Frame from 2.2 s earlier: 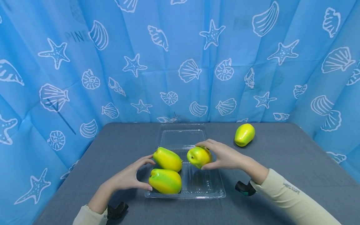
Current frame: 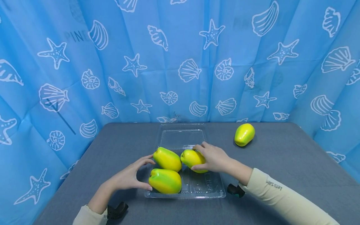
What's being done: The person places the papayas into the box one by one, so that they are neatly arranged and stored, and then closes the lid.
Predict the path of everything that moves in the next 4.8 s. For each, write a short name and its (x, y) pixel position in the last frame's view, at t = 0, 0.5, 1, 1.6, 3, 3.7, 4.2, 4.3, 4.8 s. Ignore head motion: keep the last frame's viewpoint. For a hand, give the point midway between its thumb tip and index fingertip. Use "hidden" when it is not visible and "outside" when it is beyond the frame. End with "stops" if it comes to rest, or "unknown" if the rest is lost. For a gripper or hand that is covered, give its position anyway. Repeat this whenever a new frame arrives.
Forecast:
right hand: (196, 160) (195, 161) (196, 162) (197, 158) (243, 134) (245, 136) (248, 135) stops

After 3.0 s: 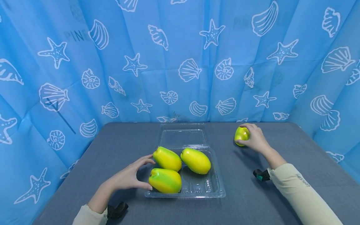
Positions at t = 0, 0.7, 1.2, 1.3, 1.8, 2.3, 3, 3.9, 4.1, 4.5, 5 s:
yellow-green papaya: (243, 135) (243, 134) (244, 133) (244, 133) (244, 133) (244, 131) (241, 131) (232, 132) (230, 133) (227, 135) (223, 138)
right hand: (242, 134) (245, 136) (248, 135) (248, 134) (249, 133) (249, 132) (246, 132) (237, 132) (235, 133) (231, 135) (227, 138)

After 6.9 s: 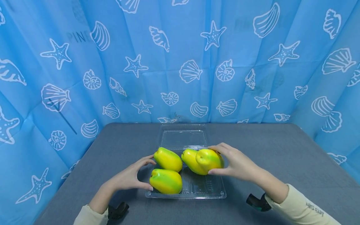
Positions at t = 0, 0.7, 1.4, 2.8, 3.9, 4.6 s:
yellow-green papaya: (210, 161) (204, 170) (200, 177) (197, 181) stops
right hand: (211, 160) (206, 169) (202, 176) (198, 181) (200, 175) (217, 143)

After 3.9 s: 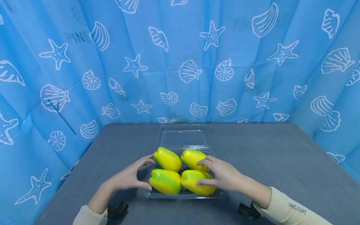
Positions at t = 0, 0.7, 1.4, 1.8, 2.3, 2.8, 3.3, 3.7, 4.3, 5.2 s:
clear plastic clamshell box: (185, 168) (185, 168) (185, 168) (185, 168) (185, 166) (185, 163) stops
left hand: (157, 174) (150, 150) (159, 141) (160, 141) (159, 140) (157, 137) (157, 135) (156, 133) unknown
right hand: (200, 174) (217, 143) (214, 140) (213, 139) (213, 138) (214, 136) (215, 135) (216, 133) stops

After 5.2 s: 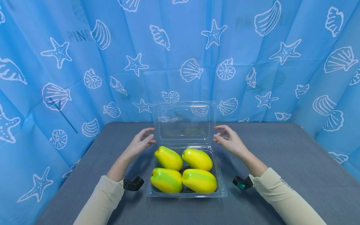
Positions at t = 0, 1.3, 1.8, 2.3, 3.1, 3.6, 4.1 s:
clear plastic clamshell box: (186, 160) (186, 161) (186, 162) (186, 164) (186, 167) stops
left hand: (157, 133) (155, 135) (154, 137) (154, 139) (154, 144) (153, 152) (153, 157)
right hand: (218, 132) (222, 132) (223, 134) (223, 138) (224, 147) (224, 150) (224, 155)

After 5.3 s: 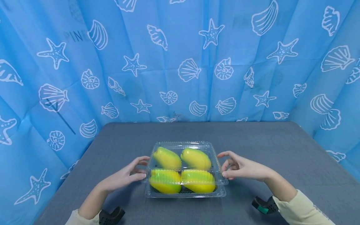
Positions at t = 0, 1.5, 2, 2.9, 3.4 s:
left hand: (152, 165) (152, 176) (153, 176) (154, 173) (155, 172)
right hand: (224, 164) (226, 184) (225, 186) (220, 181) (221, 182)

